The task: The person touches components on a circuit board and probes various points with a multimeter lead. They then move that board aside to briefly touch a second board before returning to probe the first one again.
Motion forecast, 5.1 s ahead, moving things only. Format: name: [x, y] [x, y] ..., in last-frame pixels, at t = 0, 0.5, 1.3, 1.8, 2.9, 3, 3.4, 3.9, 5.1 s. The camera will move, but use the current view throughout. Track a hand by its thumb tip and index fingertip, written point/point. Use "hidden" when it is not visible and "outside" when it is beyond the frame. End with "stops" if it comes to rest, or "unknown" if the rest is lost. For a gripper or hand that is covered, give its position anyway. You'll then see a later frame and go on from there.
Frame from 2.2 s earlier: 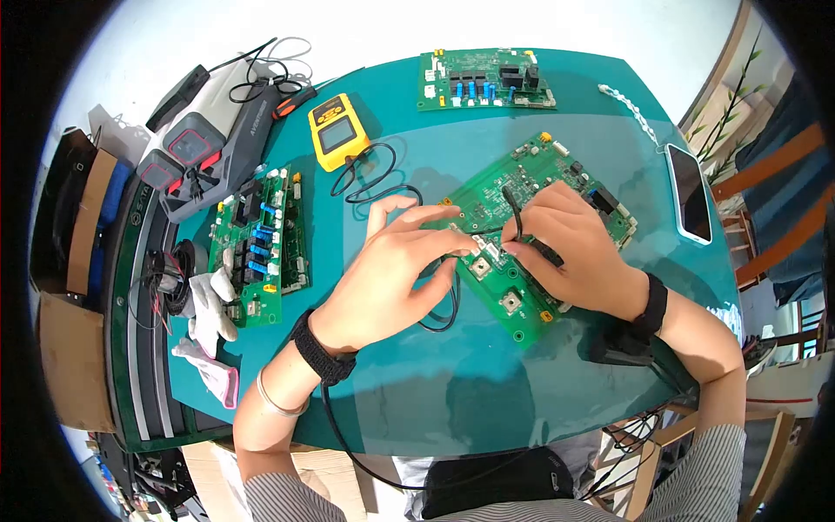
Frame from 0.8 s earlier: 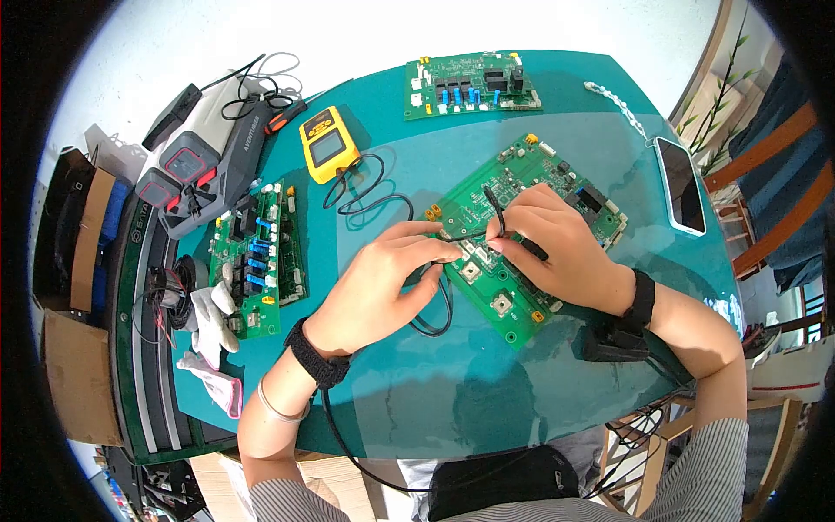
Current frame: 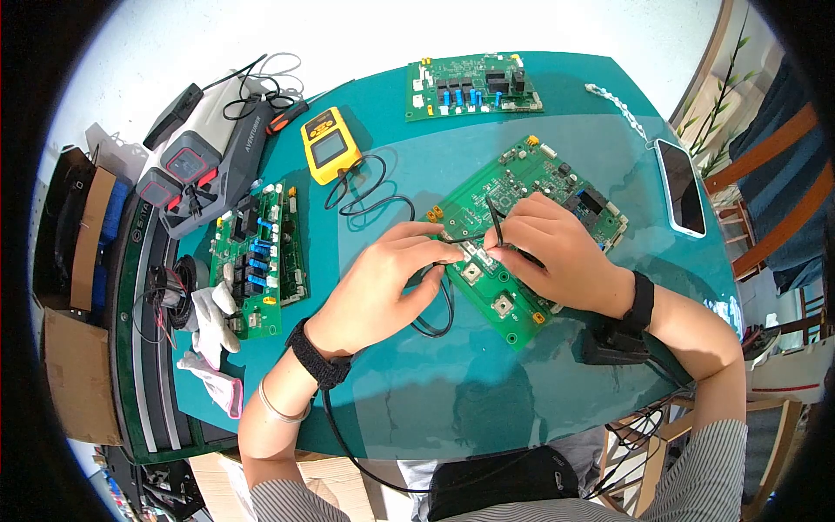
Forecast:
left hand: [431, 273]/[460, 256] [431, 274]/[459, 256] [432, 275]/[461, 256] [431, 276]/[460, 257] [393, 271]/[445, 254] [394, 269]/[444, 254] [414, 268]/[445, 253] [406, 268]/[427, 257] [389, 239]/[407, 211]

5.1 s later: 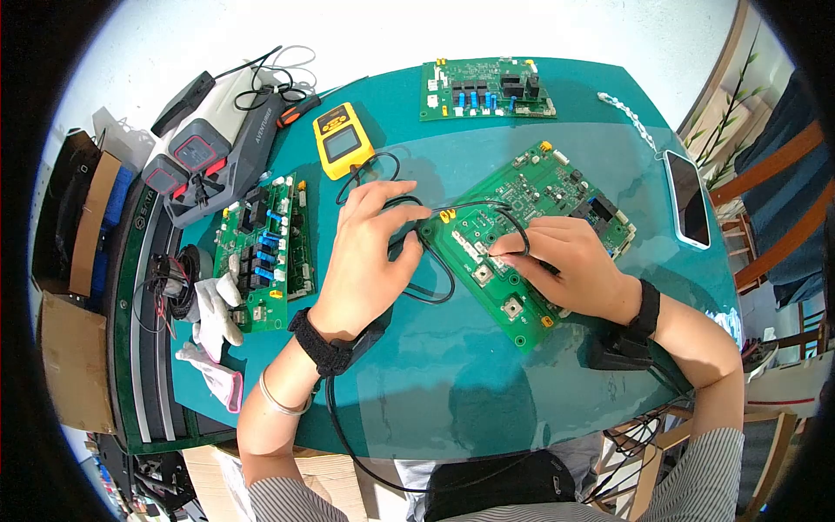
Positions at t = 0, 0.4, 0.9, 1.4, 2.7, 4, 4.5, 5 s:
left hand: [401, 237]/[421, 210] [418, 253]/[439, 232] [425, 259]/[445, 232] [428, 261]/[446, 233] [429, 261]/[445, 234] [430, 262]/[446, 234] [424, 262]/[445, 233] [426, 262]/[451, 231]
right hand: [505, 264]/[505, 254] [505, 262]/[505, 250] [504, 260]/[506, 250] [506, 263]/[501, 250] [504, 258]/[493, 242] [505, 265]/[495, 251] [503, 268]/[499, 258] [504, 267]/[503, 259]

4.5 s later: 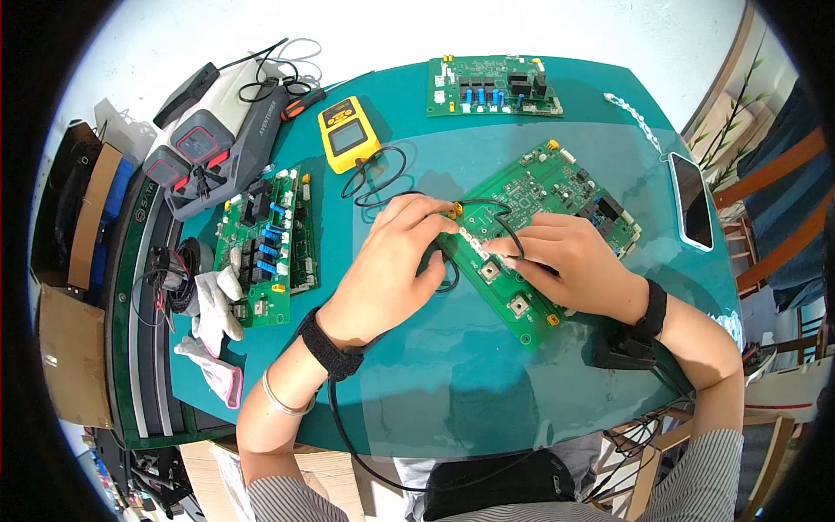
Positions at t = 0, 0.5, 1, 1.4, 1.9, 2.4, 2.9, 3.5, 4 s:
left hand: [431, 258]/[452, 229] [433, 258]/[459, 227] [430, 257]/[455, 227] [430, 256]/[454, 228] [432, 255]/[456, 227] [430, 254]/[454, 229] [444, 265]/[456, 227] [436, 267]/[447, 206] [405, 247]/[415, 203]

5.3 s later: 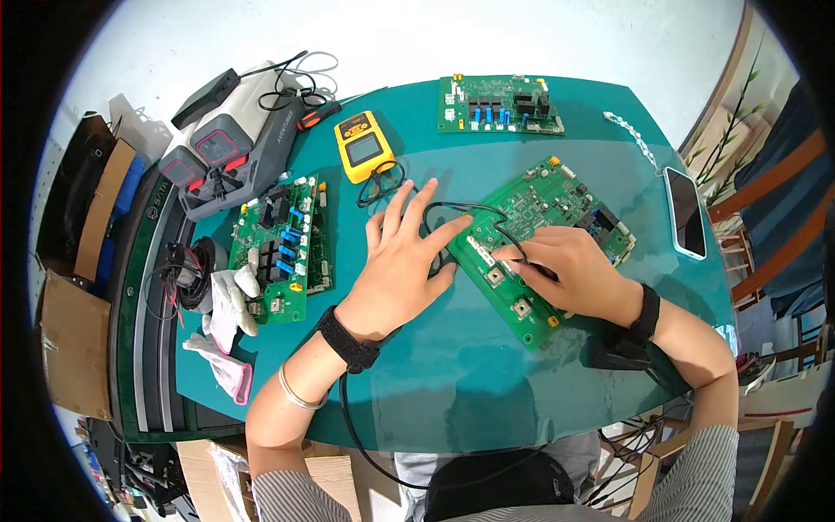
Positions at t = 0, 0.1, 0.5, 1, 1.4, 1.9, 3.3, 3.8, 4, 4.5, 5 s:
green circuit board: [541, 248] [541, 248] [541, 248] [541, 248] [541, 246] [528, 207] [529, 234] [527, 234] [527, 234] [525, 235] [510, 274]
black multimeter probe with lead: [538, 268] [538, 267] [517, 272] [515, 296] [527, 328] [551, 264] [564, 220] [564, 224] [560, 216] [559, 217] [531, 260]
left hand: [442, 268]/[465, 222] [441, 267]/[466, 219] [442, 265]/[469, 217] [440, 263]/[466, 218] [442, 261]/[465, 220] [461, 271]/[475, 237] [455, 278]/[475, 241] [444, 263]/[443, 209] [444, 264]/[441, 212] [443, 256]/[414, 215] [452, 251]/[423, 199]
right hand: [517, 270]/[517, 261] [517, 270]/[516, 260] [518, 282]/[504, 260] [516, 310]/[509, 302] [530, 335]/[528, 320] [548, 271]/[559, 263] [557, 230]/[565, 208] [559, 229]/[564, 211] [558, 236]/[562, 210] [560, 234]/[561, 210] [541, 266]/[529, 248]

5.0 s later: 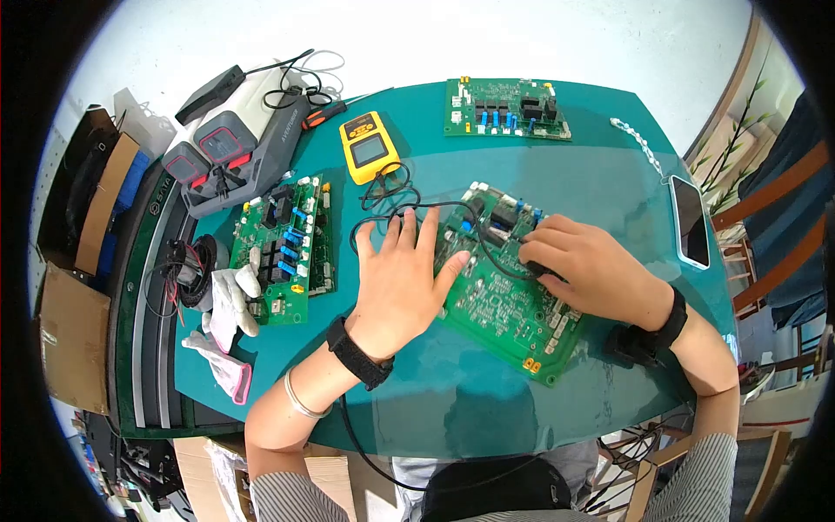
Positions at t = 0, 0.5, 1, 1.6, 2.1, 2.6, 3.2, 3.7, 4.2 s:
green circuit board: [514, 281] [512, 290] [512, 289] [508, 275] [490, 249] [481, 244] [495, 250] stops
black multimeter probe with lead: [536, 268] [538, 259] [578, 191] [580, 215] [561, 206] [563, 188] [577, 207] [573, 218] [568, 216]
left hand: [457, 257]/[428, 203] [459, 270]/[471, 211] [491, 320]/[512, 240] [490, 345]/[500, 244] [488, 319]/[477, 225] [482, 313]/[476, 223] [478, 287]/[484, 228] [440, 245]/[452, 217] [438, 247]/[452, 218]
right hand: [545, 274]/[535, 255] [547, 266]/[530, 258] [579, 200]/[566, 198] [563, 220]/[572, 234] [557, 219]/[550, 208] [580, 193]/[569, 183] [575, 198]/[576, 200] [571, 205]/[571, 210] [557, 219]/[562, 216]

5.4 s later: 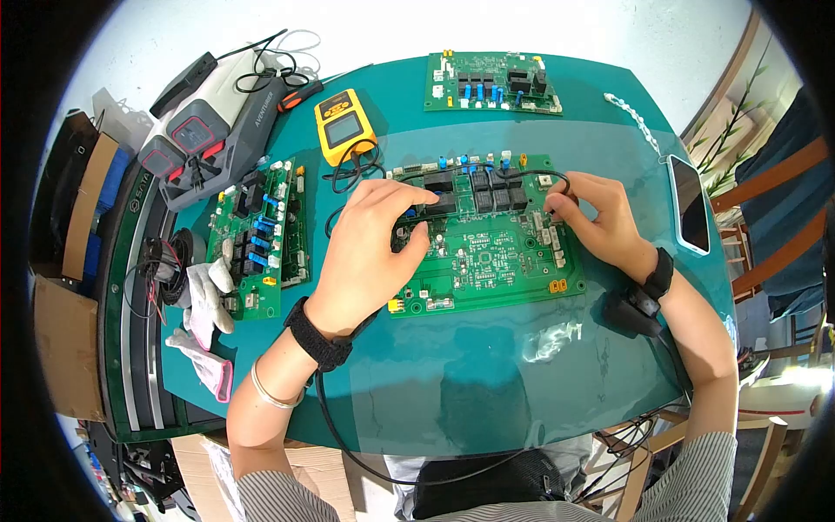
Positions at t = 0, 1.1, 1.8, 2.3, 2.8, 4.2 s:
black multimeter probe with lead: [560, 198] [569, 203] [567, 203] [571, 204] [573, 205] [587, 220]
right hand: [546, 202]/[552, 200] [553, 206]/[566, 205] [551, 208]/[567, 211] [556, 211]/[566, 217] [558, 211]/[571, 219] [562, 229]/[573, 231]

